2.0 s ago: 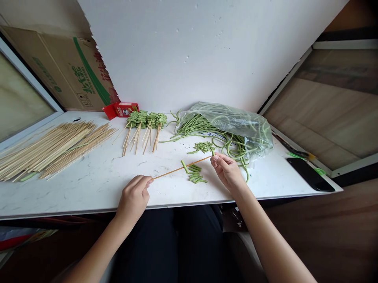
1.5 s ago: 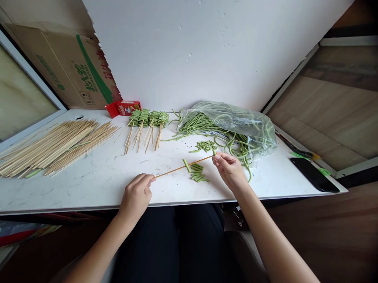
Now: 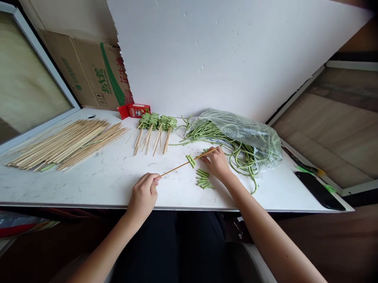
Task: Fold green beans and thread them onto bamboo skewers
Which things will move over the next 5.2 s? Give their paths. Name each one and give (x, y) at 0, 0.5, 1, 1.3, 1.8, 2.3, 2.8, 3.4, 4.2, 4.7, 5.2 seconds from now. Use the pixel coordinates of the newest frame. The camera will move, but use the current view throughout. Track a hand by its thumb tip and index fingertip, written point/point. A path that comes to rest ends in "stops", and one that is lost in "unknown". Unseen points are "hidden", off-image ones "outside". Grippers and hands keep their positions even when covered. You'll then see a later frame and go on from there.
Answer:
bamboo skewer: (187, 164) (190, 172) (191, 174) (191, 174) (191, 176) (191, 176) (191, 175) (196, 177) (188, 167) (188, 168) (191, 172)
green bean piece: (192, 160) (197, 170) (197, 171) (197, 172) (197, 174) (197, 175) (197, 173) (202, 176) (194, 164) (195, 165) (197, 170)
green bean piece: hidden (226, 164) (223, 164) (224, 165) (224, 167) (223, 167) (222, 166) (205, 175) (197, 163) (197, 164) (200, 170)
left hand: (153, 179)/(161, 180) (153, 182)/(163, 182) (152, 184)/(163, 182) (151, 184)/(162, 183) (150, 187)/(163, 185) (150, 187)/(163, 187) (151, 186)/(163, 185) (154, 187)/(166, 187) (155, 181)/(163, 181) stops
right hand: (202, 156)/(200, 156) (226, 167)/(224, 167) (226, 167)/(224, 171) (226, 168)/(224, 171) (224, 170)/(226, 173) (221, 171)/(222, 172) (224, 169)/(223, 171) (205, 176)/(205, 178) (206, 172)/(204, 170) (220, 164)/(217, 162) (225, 165)/(223, 163)

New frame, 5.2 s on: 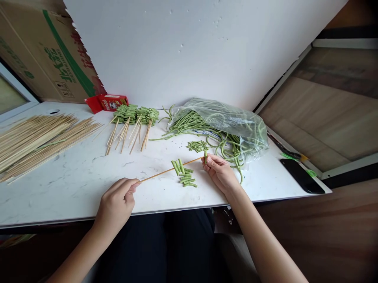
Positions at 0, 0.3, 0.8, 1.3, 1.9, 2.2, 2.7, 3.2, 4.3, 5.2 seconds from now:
green bean piece: (206, 157) (204, 157) (205, 156) (205, 157) (204, 158) (203, 158) (202, 158) (185, 168) (183, 161) (185, 166)
right hand: (207, 159)/(206, 157) (206, 159)/(205, 156) (206, 159)/(205, 158) (206, 160)/(205, 161) (203, 161)/(204, 163) (202, 160)/(203, 162) (202, 160)/(203, 163) (185, 170)/(187, 172) (205, 157)/(203, 156) (208, 158)/(207, 165)

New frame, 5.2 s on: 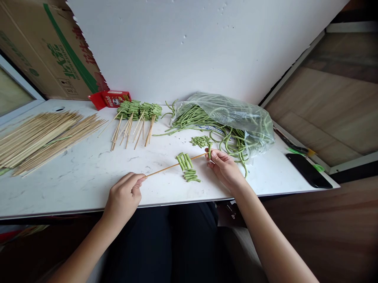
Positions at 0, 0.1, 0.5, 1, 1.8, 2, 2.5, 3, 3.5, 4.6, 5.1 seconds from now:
green bean piece: (210, 153) (210, 153) (210, 154) (210, 154) (209, 154) (208, 155) (208, 152) (199, 157) (188, 152) (191, 158) (191, 159)
right hand: (212, 152)/(212, 160) (213, 151)/(212, 161) (212, 152)/(215, 162) (212, 152)/(209, 158) (210, 155)/(208, 158) (209, 154)/(207, 158) (210, 153)/(208, 155) (199, 160)/(200, 163) (201, 155)/(196, 158) (215, 151)/(211, 153) (212, 153)/(209, 157)

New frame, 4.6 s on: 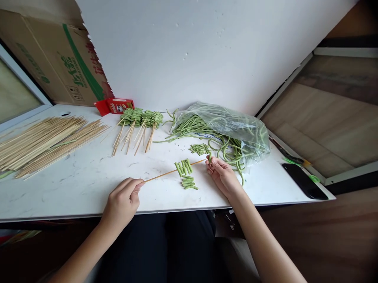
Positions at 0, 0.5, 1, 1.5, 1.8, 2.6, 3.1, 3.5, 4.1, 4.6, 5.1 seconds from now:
green bean piece: (210, 159) (207, 160) (207, 160) (207, 161) (207, 161) (205, 162) (204, 162) (205, 161) (199, 165) (190, 161) (190, 161)
right hand: (212, 160)/(209, 161) (210, 161)/(207, 165) (209, 162)/(207, 165) (209, 162)/(206, 164) (209, 162)/(206, 164) (207, 164)/(206, 168) (206, 164)/(206, 171) (206, 162)/(204, 165) (199, 166)/(199, 170) (193, 170)/(190, 171) (190, 176)/(190, 173)

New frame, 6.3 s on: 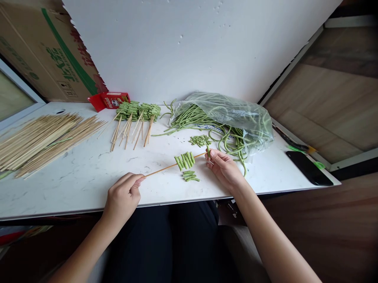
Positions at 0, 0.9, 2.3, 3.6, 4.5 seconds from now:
green bean piece: (208, 152) (205, 154) (206, 155) (196, 161) (192, 153)
right hand: (211, 152)/(209, 155) (206, 155)/(204, 156) (206, 158)/(207, 159) (196, 163)/(197, 165) (189, 173)/(188, 172)

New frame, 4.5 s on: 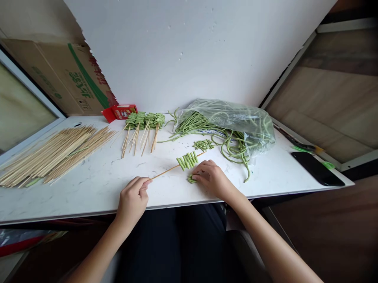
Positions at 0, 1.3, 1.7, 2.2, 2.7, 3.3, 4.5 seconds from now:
green bean piece: (193, 175) (210, 155) (209, 155) (210, 156) (209, 157) (210, 156) (207, 159)
right hand: (194, 176)/(192, 176) (212, 156)/(208, 154) (212, 156)/(208, 154) (212, 157)/(210, 157) (211, 159)/(211, 158) (211, 157)/(209, 158) (208, 161)/(208, 162)

